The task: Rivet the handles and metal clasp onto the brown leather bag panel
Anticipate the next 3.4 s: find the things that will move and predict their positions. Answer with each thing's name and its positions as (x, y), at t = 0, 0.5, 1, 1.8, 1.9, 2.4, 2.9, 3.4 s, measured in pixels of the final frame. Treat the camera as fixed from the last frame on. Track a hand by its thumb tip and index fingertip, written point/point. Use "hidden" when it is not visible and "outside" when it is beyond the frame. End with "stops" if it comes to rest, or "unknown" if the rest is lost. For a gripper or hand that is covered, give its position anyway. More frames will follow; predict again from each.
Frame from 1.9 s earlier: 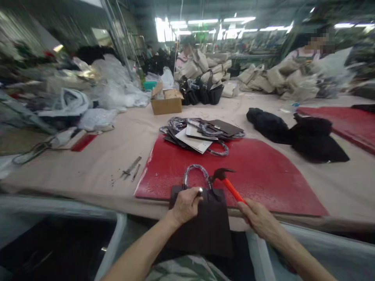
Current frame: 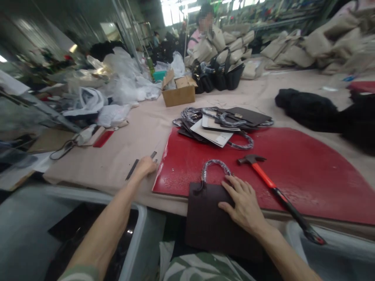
claw hammer with orange and black handle: (270, 183) (270, 183) (270, 183) (274, 183) (272, 186) (309, 208) (285, 193) (274, 185)
slim round metal punch: (155, 162) (197, 177) (211, 188) (218, 192) (219, 193) stops
left hand: (158, 165)/(155, 167) (203, 175)/(196, 174) (214, 188)/(215, 189) (220, 193)/(224, 194) stops
right hand: (222, 200)/(223, 183) (221, 203)/(223, 184) (221, 203)/(223, 185) (271, 191)/(273, 185) (277, 197)/(279, 199) (294, 219)/(299, 232) unknown

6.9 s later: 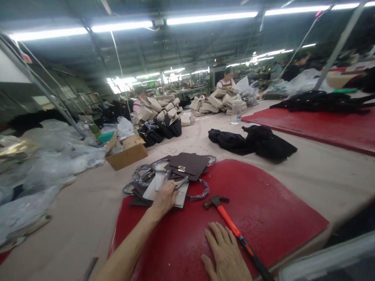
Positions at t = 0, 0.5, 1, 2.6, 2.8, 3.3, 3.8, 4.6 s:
brown leather bag panel with handle and metal clasp: (187, 165) (174, 216) (184, 221) outside outside outside outside outside
left hand: (176, 191)/(176, 191) outside outside unknown
right hand: (209, 253)/(205, 231) (216, 244)/(218, 225) (213, 264)/(209, 240) outside/(191, 251) outside/(182, 260) outside/(168, 280) outside outside/(168, 280)

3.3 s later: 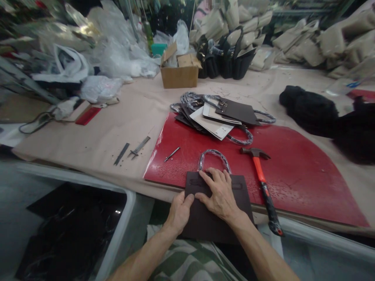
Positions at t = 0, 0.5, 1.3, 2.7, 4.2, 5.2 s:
flat silver punch with cross guide: (139, 148) (139, 148) (139, 148) (155, 158) (176, 183) (173, 188)
left hand: (194, 195)/(196, 194) (191, 194)/(195, 194) (168, 165)/(166, 171) (161, 159)/(161, 155) (188, 182)/(189, 179) (188, 182)/(189, 179)

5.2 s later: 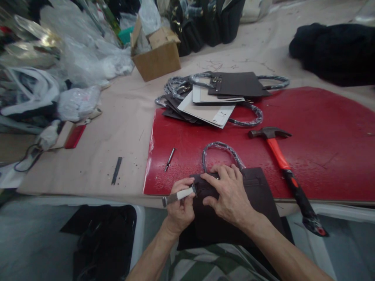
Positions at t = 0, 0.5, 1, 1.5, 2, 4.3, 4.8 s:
claw hammer with orange and black handle: (283, 165) (283, 165) (283, 165) (283, 165) (283, 165) hidden (286, 199)
flat silver punch with cross guide: (179, 195) (186, 194) (189, 187) (183, 184) (187, 186) (200, 184) (200, 189)
left hand: (190, 192)/(191, 189) (194, 191)/(197, 189) (196, 189)/(199, 186) (193, 187)/(197, 185) (194, 188)/(199, 186) (200, 190)/(205, 189) (200, 190)/(205, 189)

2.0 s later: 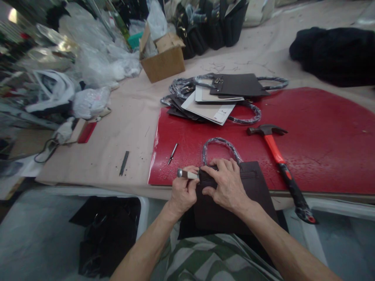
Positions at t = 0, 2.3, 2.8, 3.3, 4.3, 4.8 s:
claw hammer with orange and black handle: (279, 160) outside (275, 185) (299, 167) stops
flat silver punch with cross guide: (188, 175) (200, 171) (200, 175) (193, 173) (217, 164) (215, 165)
left hand: (195, 178)/(199, 176) (200, 180)/(204, 179) (200, 180)/(204, 178) (197, 178)/(201, 175) (224, 171)/(225, 167) (223, 172)/(224, 168)
right hand: (205, 187)/(202, 168) (327, 231)/(329, 230) (281, 194)/(285, 203) (247, 180)/(249, 158) (242, 197)/(244, 169) (239, 193)/(242, 170)

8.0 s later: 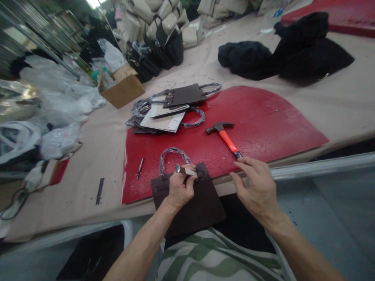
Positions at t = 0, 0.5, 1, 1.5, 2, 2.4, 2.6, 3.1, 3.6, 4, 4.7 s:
claw hammer with orange and black handle: (234, 150) (234, 150) (234, 150) (234, 150) (234, 150) (234, 150) (234, 150) (234, 150) (234, 154) (284, 154) (243, 173)
flat silver punch with cross guide: (186, 171) (183, 167) (184, 159) (183, 160) (183, 160) (184, 160) (185, 165) (189, 170) (192, 169) (195, 167) (195, 168)
left hand: (193, 175)/(194, 173) (191, 173)/(194, 171) (190, 167)/(192, 166) (189, 168)/(192, 165) (189, 168)/(192, 166) (190, 169)/(192, 166) (191, 171)/(194, 169) (192, 175)/(194, 173) (195, 176)/(197, 176) stops
right hand: (235, 171)/(233, 164) (203, 191)/(202, 186) (200, 190)/(197, 181) (199, 188)/(196, 181) (199, 188)/(197, 183) (201, 189)/(197, 185) (202, 191)/(200, 188) (216, 188)/(216, 189) (234, 170)/(235, 166) (262, 193)/(271, 198) (254, 196)/(266, 202)

